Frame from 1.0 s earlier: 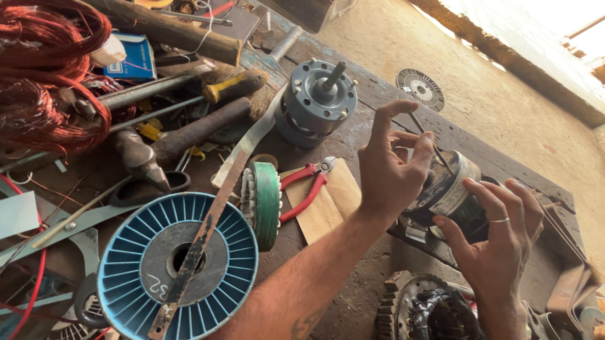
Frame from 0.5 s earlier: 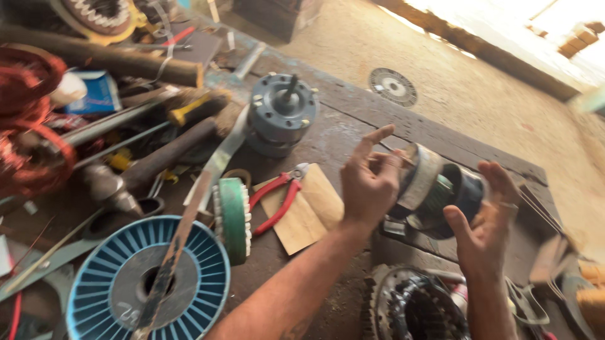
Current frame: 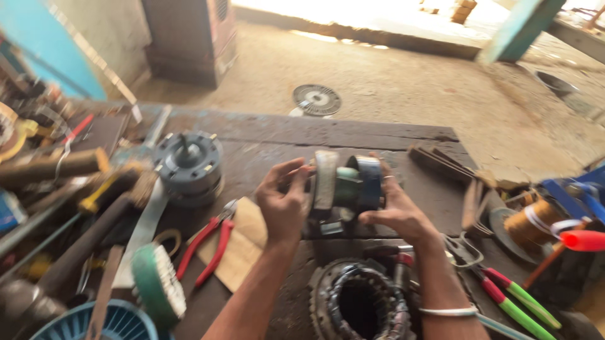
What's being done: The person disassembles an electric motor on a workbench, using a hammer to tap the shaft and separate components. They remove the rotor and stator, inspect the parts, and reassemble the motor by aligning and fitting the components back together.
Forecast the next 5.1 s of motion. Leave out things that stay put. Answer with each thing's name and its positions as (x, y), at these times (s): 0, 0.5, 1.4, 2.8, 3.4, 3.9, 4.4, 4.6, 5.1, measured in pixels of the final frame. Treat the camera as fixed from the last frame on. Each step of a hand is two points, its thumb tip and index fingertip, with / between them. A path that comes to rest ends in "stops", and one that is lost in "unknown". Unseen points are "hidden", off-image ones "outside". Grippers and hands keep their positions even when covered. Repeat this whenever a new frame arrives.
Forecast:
long thin dark bolt: hidden hidden (280, 240) (279, 239) (280, 244) (260, 229) (254, 217) (236, 220) hidden
long thin metal bolt: (306, 176) (325, 177) (308, 181) (333, 196) (334, 192) (278, 177) (256, 177) (245, 170) (270, 206)
left hand: (304, 168)/(302, 161) (292, 174)/(290, 167) (292, 175)/(295, 171) (299, 175)/(301, 169) (301, 176)/(303, 172) (244, 170)/(249, 159) (207, 154)/(223, 158) (186, 156)/(211, 165) (263, 180)/(262, 185)
right hand: (359, 222)/(373, 154) (352, 234)/(386, 155) (350, 234)/(394, 155) (360, 233)/(381, 154) (359, 232)/(377, 156) (357, 218)/(372, 157) (361, 212)/(377, 160) (364, 218)/(378, 160) (365, 216)/(385, 159)

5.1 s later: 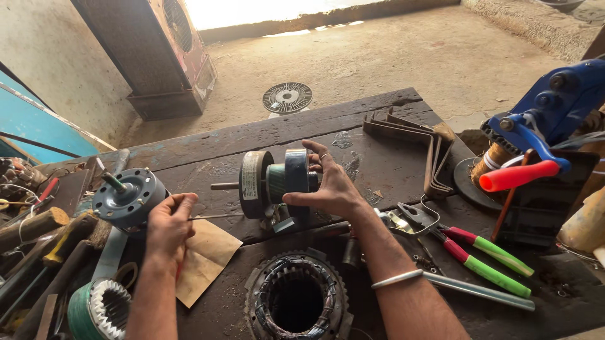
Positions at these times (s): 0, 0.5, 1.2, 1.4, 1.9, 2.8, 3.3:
motor rotor assembly with end covers: (274, 182) (274, 182) (256, 181) (254, 177) (260, 181) (248, 179) (245, 180)
long thin metal bolt: (215, 216) (205, 225) (185, 241) (185, 241) (185, 241) hidden hidden
left hand: (194, 194)/(197, 199) (210, 185)/(222, 191) (243, 210)/(218, 167) (241, 209)/(210, 168) (255, 233)/(210, 155) (234, 207)/(256, 189) (231, 217)/(238, 180)
right hand: (289, 202)/(307, 140) (290, 205)/(304, 139) (271, 226)/(289, 135) (289, 200)/(285, 148) (282, 209)/(291, 131) (267, 201)/(287, 133) (269, 214)/(284, 133)

